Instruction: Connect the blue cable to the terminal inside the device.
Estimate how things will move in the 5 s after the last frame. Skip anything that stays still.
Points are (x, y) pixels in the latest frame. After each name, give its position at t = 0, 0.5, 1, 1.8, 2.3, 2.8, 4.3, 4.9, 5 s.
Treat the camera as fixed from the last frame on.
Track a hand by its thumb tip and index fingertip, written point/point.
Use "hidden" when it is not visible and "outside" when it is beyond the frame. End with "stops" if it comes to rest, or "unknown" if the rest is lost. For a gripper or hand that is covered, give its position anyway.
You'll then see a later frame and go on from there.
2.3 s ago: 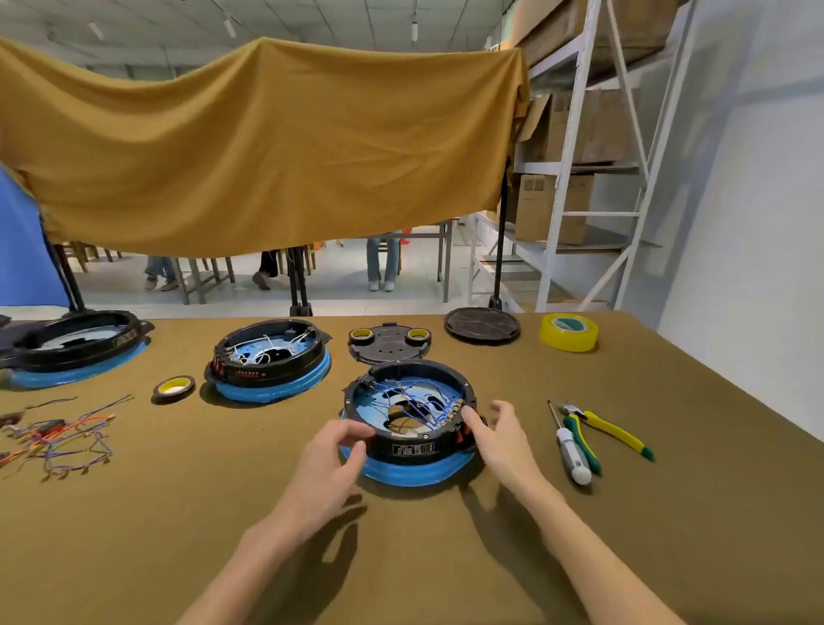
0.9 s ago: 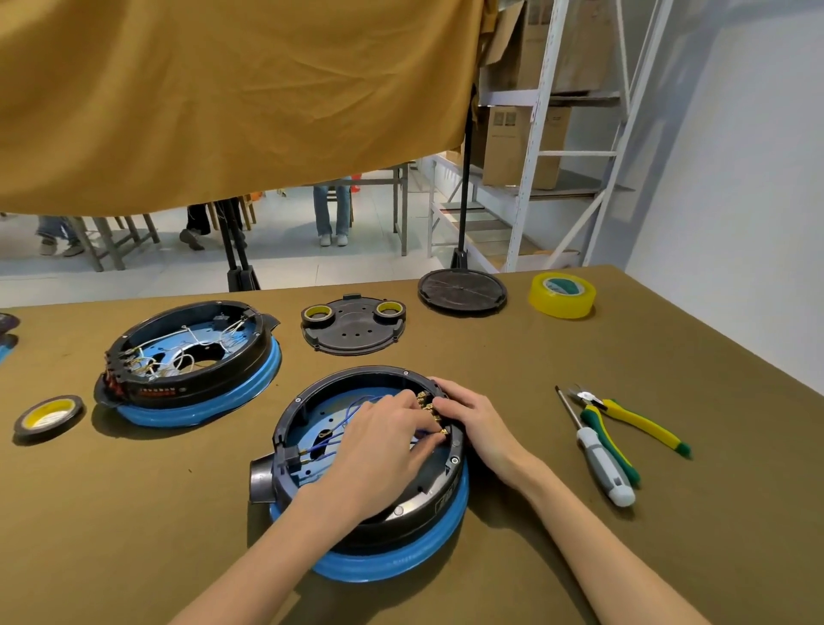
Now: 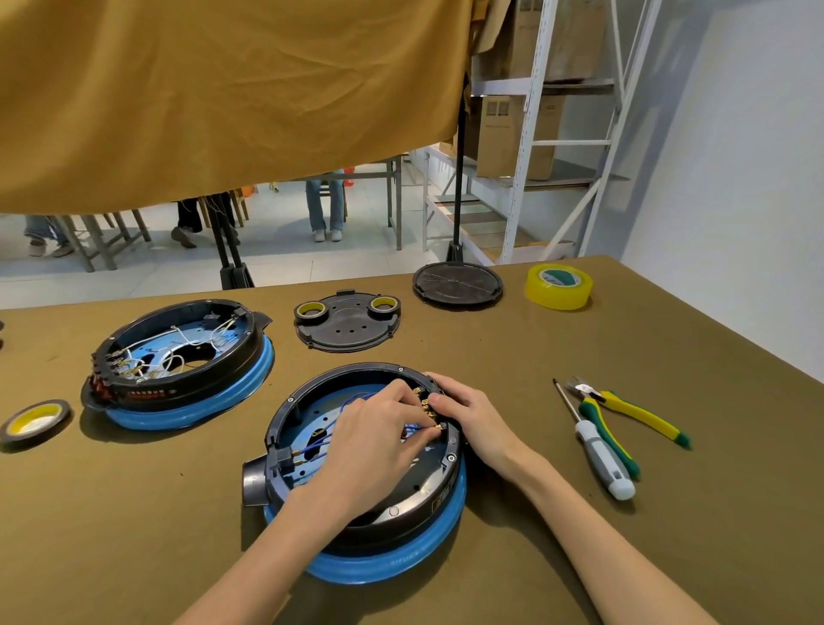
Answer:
round black and blue device with blue wires: (366, 470) (366, 474) (428, 505) (435, 497) (435, 474) stops
left hand: (440, 423)/(437, 422) (420, 432)/(424, 408) (379, 396)/(370, 401) (371, 412)/(394, 382) (369, 396)/(382, 368) stops
right hand: (426, 392)/(409, 373) (423, 432)/(438, 410) (427, 392)/(445, 397) (401, 392)/(410, 402) (391, 379)/(396, 388) (392, 379)/(394, 389) (393, 382)/(400, 396) stops

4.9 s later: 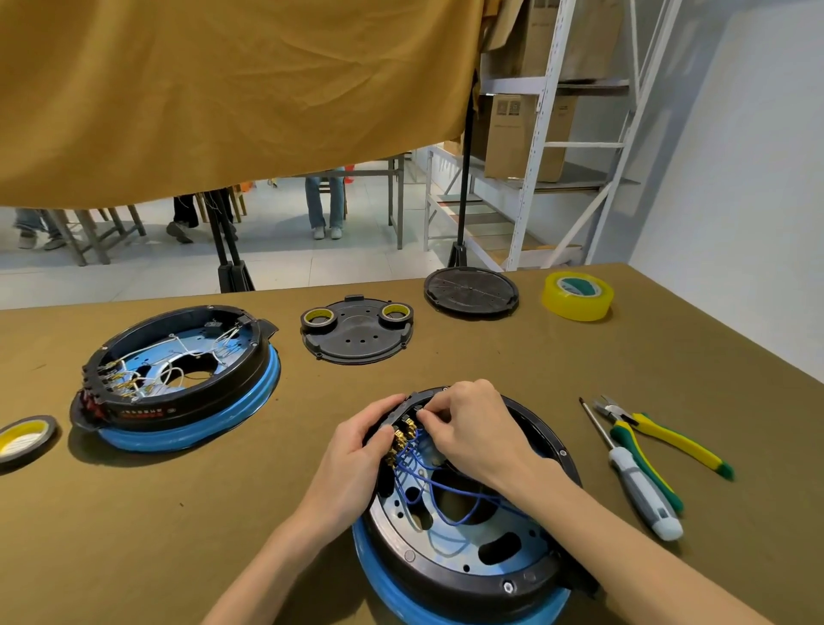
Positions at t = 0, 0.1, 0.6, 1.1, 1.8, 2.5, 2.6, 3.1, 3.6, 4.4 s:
right hand: (418, 403)/(423, 420) (417, 402)/(420, 418) (419, 402)/(429, 424) (419, 404)/(428, 424) (410, 418)/(410, 422) (438, 424)/(429, 415) (438, 422)/(426, 413) (404, 414)/(406, 411) (401, 413)/(416, 432) (404, 416)/(411, 434)

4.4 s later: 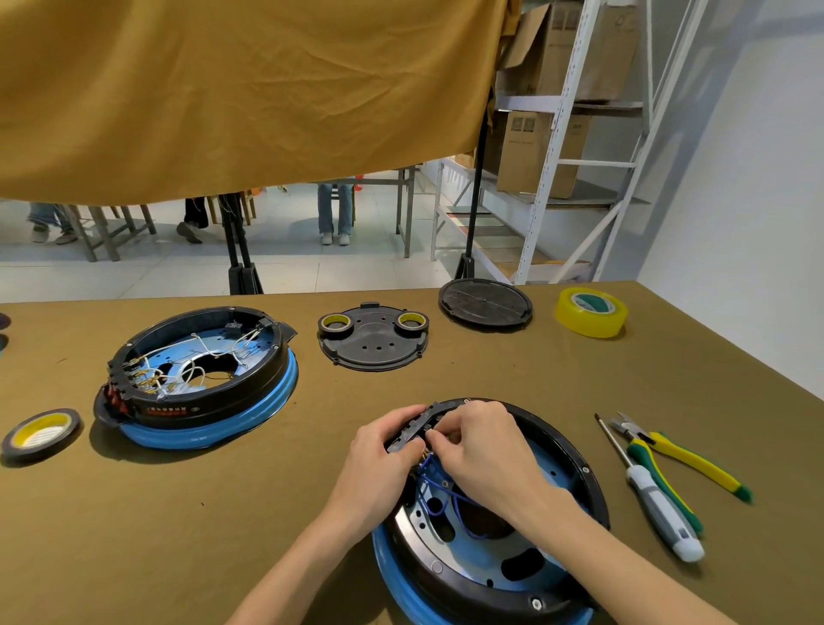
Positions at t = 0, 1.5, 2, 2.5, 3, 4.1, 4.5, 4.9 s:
short blue cable with brass terminals: hidden hidden hidden hidden hidden (414, 396) (434, 414) (473, 430)
left hand: (419, 437)/(431, 401) (402, 422)/(425, 405) (403, 432)/(423, 404) (402, 431)/(423, 405) (403, 430)/(427, 404) (393, 375)/(430, 394) (396, 378)/(435, 401) (419, 401)/(447, 437)
right hand: (427, 425)/(433, 443) (418, 438)/(424, 438) (417, 438)/(442, 467) (418, 439)/(421, 440) (410, 453)/(416, 463) (428, 397)/(427, 338) (435, 397)/(433, 402) (451, 401)/(450, 407)

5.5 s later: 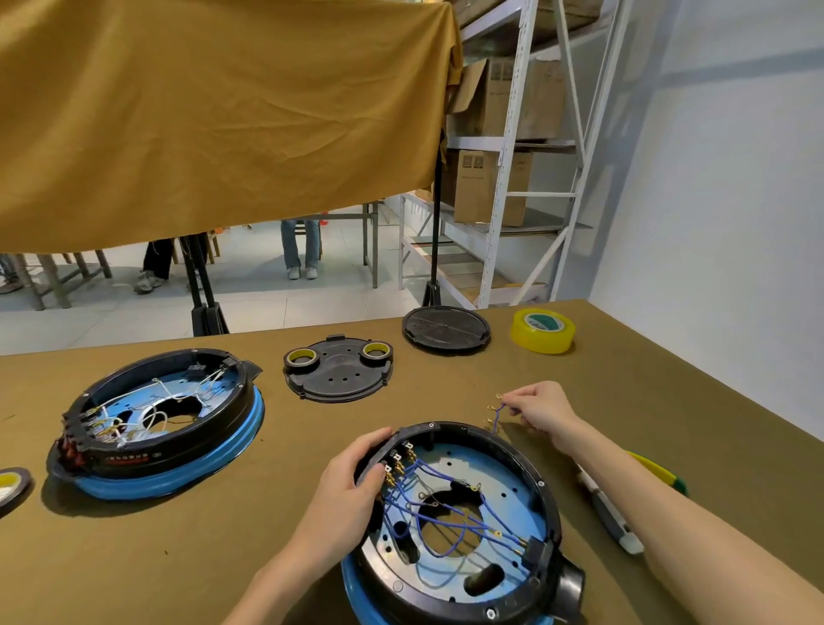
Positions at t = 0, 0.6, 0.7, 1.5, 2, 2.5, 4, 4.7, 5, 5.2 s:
short blue cable with brass terminals: (500, 412) (490, 422) (489, 422) (506, 431) stops
left hand: (378, 460)/(391, 426) (377, 459)/(393, 429) (377, 459)/(393, 428) (373, 469)/(378, 440) (364, 475)/(371, 444) stops
right hand: (504, 399)/(503, 410) (488, 415)/(496, 436) (490, 416)/(488, 423) (414, 426)/(411, 421) (371, 495)/(381, 503) (375, 494)/(386, 506) (374, 498)/(382, 507) (377, 501)/(390, 515) stops

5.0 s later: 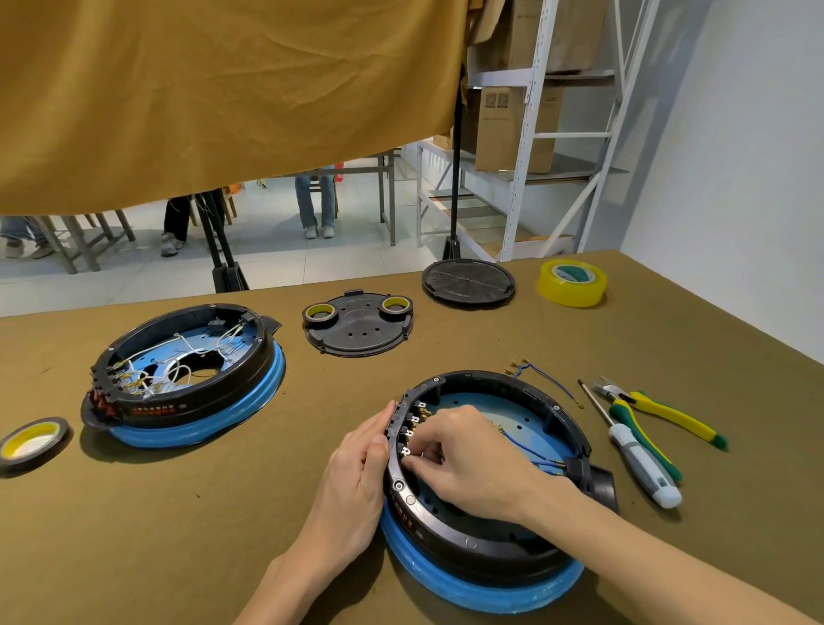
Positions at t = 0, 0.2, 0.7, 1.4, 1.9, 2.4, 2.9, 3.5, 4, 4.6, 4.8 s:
short blue cable with yellow-sleeved terminal: hidden hidden hidden hidden hidden hidden (425, 473) (521, 356) (515, 366) (543, 379) (543, 379)
right hand: (399, 453)/(408, 464) (399, 453)/(410, 468) (405, 454)/(417, 461) (406, 455)/(419, 471) (404, 458)/(413, 473) (408, 461)/(418, 474) (415, 456)/(420, 462) (501, 336)/(496, 342) (515, 337)/(509, 329) (422, 418)/(424, 419) (423, 427)/(424, 424)

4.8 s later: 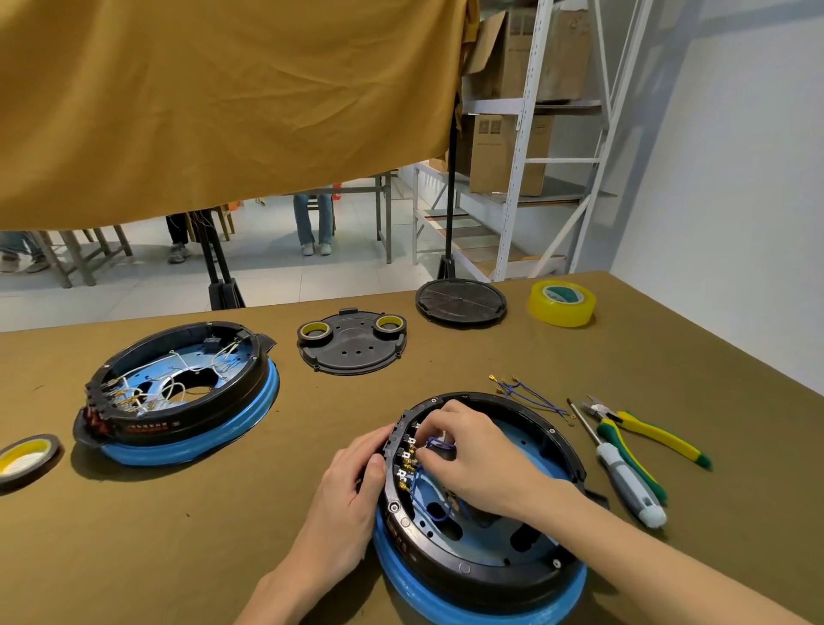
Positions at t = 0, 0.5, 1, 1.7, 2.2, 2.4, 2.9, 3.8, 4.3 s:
short blue cable with ring terminals: hidden hidden hidden (428, 463) (443, 414) (471, 368) (518, 386) (534, 405) (534, 405)
right hand: (413, 446)/(415, 443) (402, 460)/(405, 454) (399, 458)/(405, 456) (405, 457)/(410, 458) (424, 404)/(420, 404) (459, 363)/(448, 362) (506, 375)/(507, 378) (416, 448)/(422, 438) (406, 445)/(409, 442)

